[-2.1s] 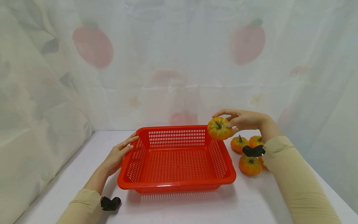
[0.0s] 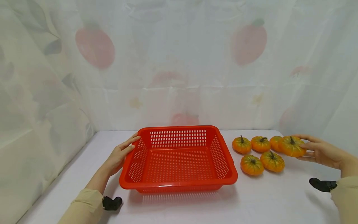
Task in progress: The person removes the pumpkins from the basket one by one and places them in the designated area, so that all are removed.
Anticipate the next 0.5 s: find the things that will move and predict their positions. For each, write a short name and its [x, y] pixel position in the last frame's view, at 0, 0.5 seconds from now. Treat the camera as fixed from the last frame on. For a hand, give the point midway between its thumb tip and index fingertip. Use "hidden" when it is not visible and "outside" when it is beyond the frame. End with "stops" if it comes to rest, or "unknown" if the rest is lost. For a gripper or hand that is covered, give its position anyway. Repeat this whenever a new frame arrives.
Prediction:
small orange pumpkin: [285, 147] [295, 156]

